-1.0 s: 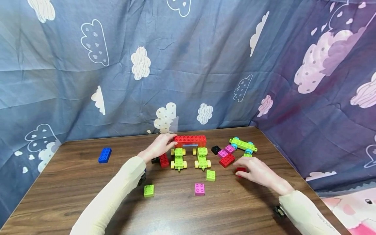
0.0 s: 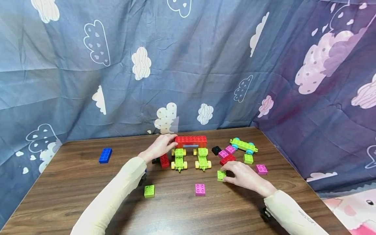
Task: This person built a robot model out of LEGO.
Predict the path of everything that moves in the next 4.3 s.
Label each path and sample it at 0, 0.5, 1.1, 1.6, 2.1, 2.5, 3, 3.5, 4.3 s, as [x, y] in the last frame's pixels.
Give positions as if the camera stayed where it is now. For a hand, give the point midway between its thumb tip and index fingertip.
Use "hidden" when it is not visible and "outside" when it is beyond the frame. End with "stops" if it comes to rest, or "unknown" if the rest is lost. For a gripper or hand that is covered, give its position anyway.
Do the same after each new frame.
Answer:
pink square brick: [200, 189] [200, 189] [200, 189] [217, 189] [231, 187] [237, 184] stops
red and green wheeled LEGO model: [191, 149] [191, 149] [191, 149] [191, 149] [191, 150] [191, 151] [192, 153] [193, 157] [193, 162]
left hand: [184, 140] [184, 140] [184, 140] [184, 140] [184, 142] [184, 143] [184, 146] [184, 149] [184, 154]
right hand: [228, 175] [227, 175] [204, 189] [220, 190] [235, 188] [241, 184] [230, 167] [212, 150] [209, 152]

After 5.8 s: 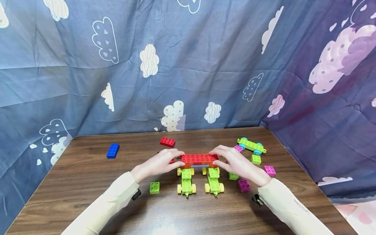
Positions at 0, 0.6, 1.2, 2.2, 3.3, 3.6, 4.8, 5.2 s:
left hand: [191, 161] [191, 160] [181, 160] [164, 165] [166, 155] [165, 156] [165, 152] [170, 152]
right hand: [216, 159] [216, 159] [216, 160] [216, 160] [216, 160] [216, 160] [215, 161] [208, 160]

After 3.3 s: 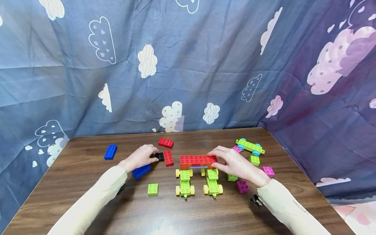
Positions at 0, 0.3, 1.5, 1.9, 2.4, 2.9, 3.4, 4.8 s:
black square brick: [160, 157] [159, 157] [159, 153] [163, 152] [174, 156] [179, 157] stops
left hand: [164, 156] [164, 157] [164, 154] [168, 153] [179, 157] [183, 158] stops
right hand: [215, 161] [215, 162] [214, 162] [207, 161] [203, 162] [201, 162] stops

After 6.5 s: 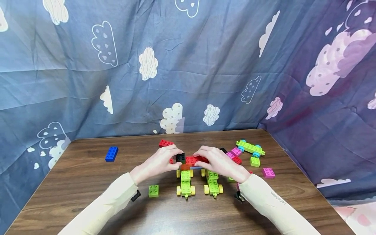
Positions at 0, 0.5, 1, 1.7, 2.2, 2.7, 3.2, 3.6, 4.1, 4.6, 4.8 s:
right hand: [200, 162] [202, 160] [211, 159] [227, 149] [228, 150] [227, 149] [227, 149] [226, 150] [225, 149] [224, 147] [224, 146]

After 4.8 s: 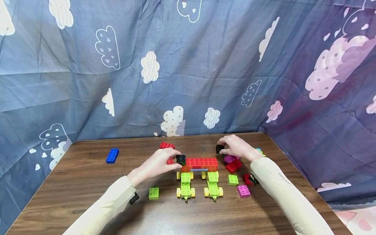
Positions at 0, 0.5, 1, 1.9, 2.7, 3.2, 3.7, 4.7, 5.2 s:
black square brick: [220, 149] [220, 150] [220, 154] [219, 158] stops
right hand: [225, 149] [225, 150] [225, 154] [222, 159] stops

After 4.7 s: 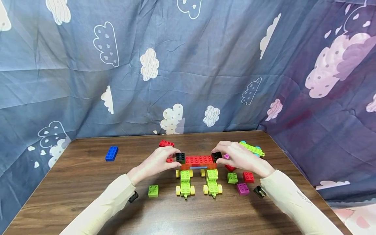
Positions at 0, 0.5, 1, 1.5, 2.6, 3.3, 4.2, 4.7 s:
right hand: [219, 157] [219, 158] [220, 158] [220, 157] [219, 153] [227, 152] [238, 178] [237, 178]

